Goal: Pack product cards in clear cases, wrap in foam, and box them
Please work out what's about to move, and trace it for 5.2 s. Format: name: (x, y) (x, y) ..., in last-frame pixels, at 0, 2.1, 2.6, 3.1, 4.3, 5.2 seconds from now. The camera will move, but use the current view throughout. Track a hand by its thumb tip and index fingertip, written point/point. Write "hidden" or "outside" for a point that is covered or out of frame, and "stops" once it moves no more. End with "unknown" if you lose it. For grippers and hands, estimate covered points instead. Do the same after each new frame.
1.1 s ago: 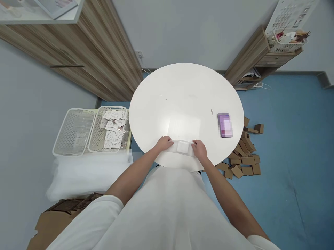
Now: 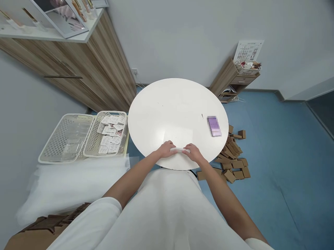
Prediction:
white foam sheet wrapped around a card case: (180, 150) (170, 144) (172, 143) (177, 141) (178, 147) (177, 147)
left hand: (176, 152)/(176, 149) (166, 149)/(159, 142) (167, 151)/(163, 144) (176, 152)/(177, 151) (177, 161)/(177, 149) (174, 149)/(170, 147)
right hand: (183, 151)/(183, 150) (179, 153)/(177, 146) (179, 154)/(177, 147) (177, 153)/(178, 146) (183, 159)/(179, 150) (183, 151)/(182, 145)

